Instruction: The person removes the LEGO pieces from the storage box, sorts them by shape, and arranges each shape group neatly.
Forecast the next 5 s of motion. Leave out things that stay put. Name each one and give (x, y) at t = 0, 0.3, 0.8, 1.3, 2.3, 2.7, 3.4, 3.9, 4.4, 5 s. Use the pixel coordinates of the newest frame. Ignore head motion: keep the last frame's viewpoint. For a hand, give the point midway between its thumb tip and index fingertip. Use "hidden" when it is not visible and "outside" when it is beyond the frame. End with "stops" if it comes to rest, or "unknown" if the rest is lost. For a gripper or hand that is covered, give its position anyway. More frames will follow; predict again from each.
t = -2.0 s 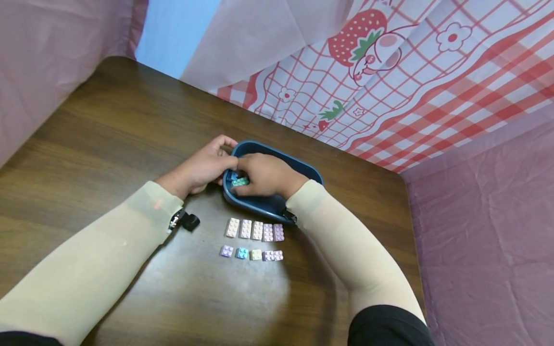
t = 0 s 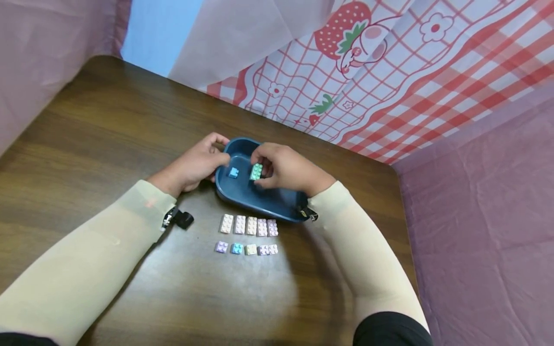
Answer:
green rectangular LEGO brick: (256, 172) (267, 169) (284, 179) (296, 209) (292, 232) (288, 230) stops
right hand: (260, 173) (271, 171) (288, 182) (300, 212) (295, 232) (292, 230) (290, 231) (290, 231) (294, 233) (303, 214)

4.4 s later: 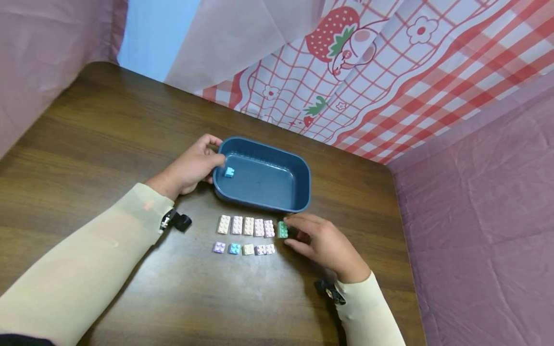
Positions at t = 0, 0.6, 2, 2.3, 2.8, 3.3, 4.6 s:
right hand: (290, 232) (298, 212) (238, 169) (234, 173) (232, 173) (233, 171) (237, 167)

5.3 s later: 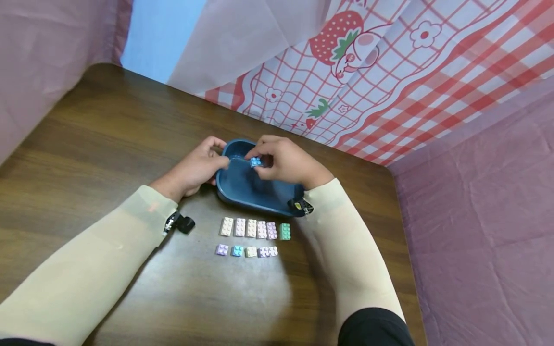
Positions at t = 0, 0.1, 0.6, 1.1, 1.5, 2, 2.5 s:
blue square LEGO brick: (255, 162) (259, 163) (273, 180) (286, 213) (288, 235) (289, 247) (284, 251)
right hand: (257, 164) (260, 164) (272, 182) (285, 215) (290, 235) (293, 248) (288, 252)

